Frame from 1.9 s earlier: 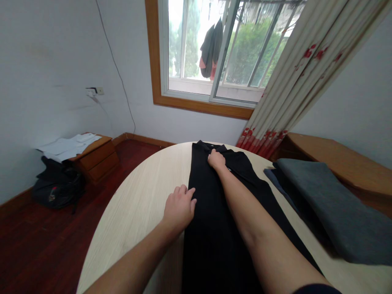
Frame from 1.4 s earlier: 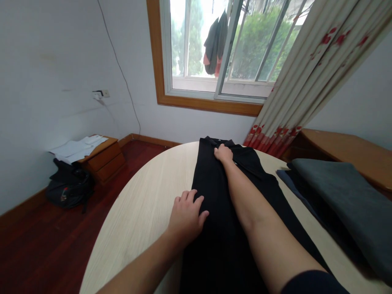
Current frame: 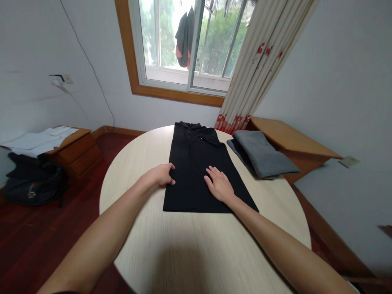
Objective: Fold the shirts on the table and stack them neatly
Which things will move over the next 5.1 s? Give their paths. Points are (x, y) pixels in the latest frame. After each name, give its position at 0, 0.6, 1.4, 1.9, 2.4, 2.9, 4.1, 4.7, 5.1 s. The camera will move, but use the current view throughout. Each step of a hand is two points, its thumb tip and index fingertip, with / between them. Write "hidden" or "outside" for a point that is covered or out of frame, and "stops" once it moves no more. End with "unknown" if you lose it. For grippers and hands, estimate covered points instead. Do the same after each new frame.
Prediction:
black polo shirt: (199, 163) (198, 165) (199, 165) (199, 165) (203, 165) (198, 167) (195, 164) (191, 165) (191, 166)
left hand: (174, 183)/(175, 170) (177, 163)/(175, 164) (170, 165)/(171, 159) (178, 171)/(177, 158) (190, 185)/(190, 170) (189, 180)/(189, 171) (213, 194)/(215, 195) (215, 203)/(209, 201) (219, 218)/(209, 204)
right hand: (205, 177)/(205, 170) (194, 185)/(194, 172) (172, 193)/(170, 174) (209, 187)/(207, 179) (238, 188)/(239, 182) (215, 194)/(211, 186) unknown

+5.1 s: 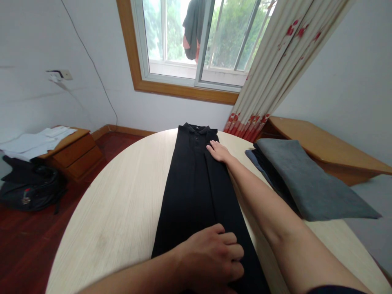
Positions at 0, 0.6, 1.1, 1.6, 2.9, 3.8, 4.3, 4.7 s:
black polo shirt: (197, 189) (198, 184) (197, 184) (199, 185) (198, 196) (207, 230) (222, 240) (202, 209)
left hand: outside/(225, 273) (239, 275)/(238, 240) (232, 252)/(239, 235) (239, 272)/(241, 232) (169, 198)/(176, 193) (165, 278)/(175, 273) unknown
right hand: (206, 146)/(208, 142) (205, 137)/(210, 135) (205, 136)/(206, 130) (206, 127)/(210, 127) outside/(216, 261) (263, 293)/(254, 290) (316, 226)/(298, 224) (230, 182)/(232, 186)

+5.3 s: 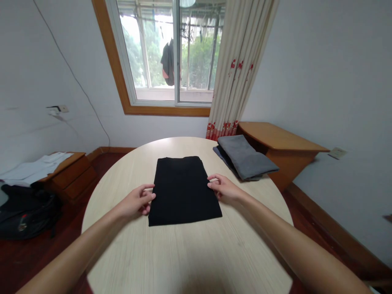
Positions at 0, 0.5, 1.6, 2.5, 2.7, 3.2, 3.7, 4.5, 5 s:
black polo shirt: (183, 189) (183, 191) (183, 193) (182, 190) (182, 177) (181, 178) (181, 175) (178, 177) (174, 209)
left hand: (158, 193)/(156, 185) (158, 212)/(159, 212) (168, 169)/(167, 162) (151, 206)/(157, 208) (157, 170)/(157, 177) (160, 183)/(159, 175) (181, 178)/(182, 170) (161, 169)/(158, 166) (164, 182)/(156, 189)
right hand: (205, 184)/(207, 181) (213, 207)/(211, 206) (192, 166)/(195, 159) (217, 196)/(211, 199) (208, 166)/(206, 170) (201, 177)/(202, 169) (181, 177)/(180, 168) (190, 171)/(194, 164) (184, 228)/(205, 232)

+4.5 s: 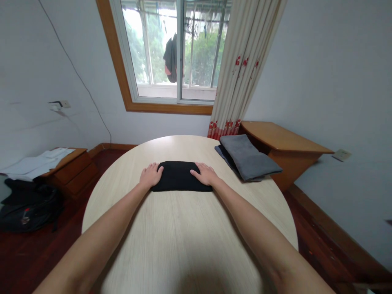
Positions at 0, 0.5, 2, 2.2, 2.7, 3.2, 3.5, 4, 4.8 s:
black polo shirt: (179, 176) (175, 208) (245, 156) (240, 152) stops
left hand: (162, 167)/(159, 165) (165, 180)/(157, 188) (245, 156)/(243, 160) (224, 172)/(223, 178) (186, 185)/(183, 176) (186, 186)/(183, 176) (187, 188)/(183, 177) outside outside
right hand: (191, 170)/(195, 163) (184, 228)/(206, 232) (243, 137)/(247, 138) (222, 160)/(223, 155) (193, 185)/(196, 176) (193, 185)/(196, 176) (194, 187)/(195, 177) (200, 250)/(197, 226) outside/(215, 286)

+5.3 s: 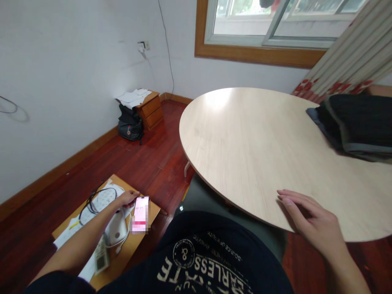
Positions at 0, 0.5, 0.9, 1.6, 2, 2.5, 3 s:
left hand: (144, 193)/(137, 199) (140, 202)/(136, 200) (138, 206)/(136, 201) (143, 204)/(137, 199) (140, 211)/(139, 195) (134, 219)/(141, 198) (136, 229)/(141, 203)

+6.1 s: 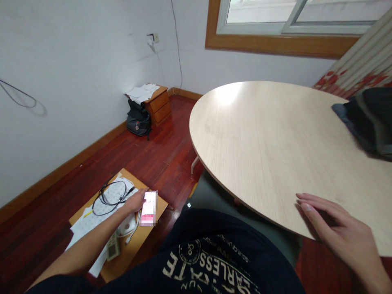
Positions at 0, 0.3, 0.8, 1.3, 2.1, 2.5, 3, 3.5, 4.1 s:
black polo shirt: (379, 112) (379, 112) (379, 112) (379, 112) outside (320, 112) (289, 126) (290, 128) (308, 125)
right hand: (302, 208)/(298, 205) (302, 209)/(297, 205) (302, 208)/(297, 205) (343, 167)/(331, 165) outside (323, 133)/(315, 124) (302, 128)/(301, 129) (303, 127)/(300, 130) (319, 121)/(319, 123)

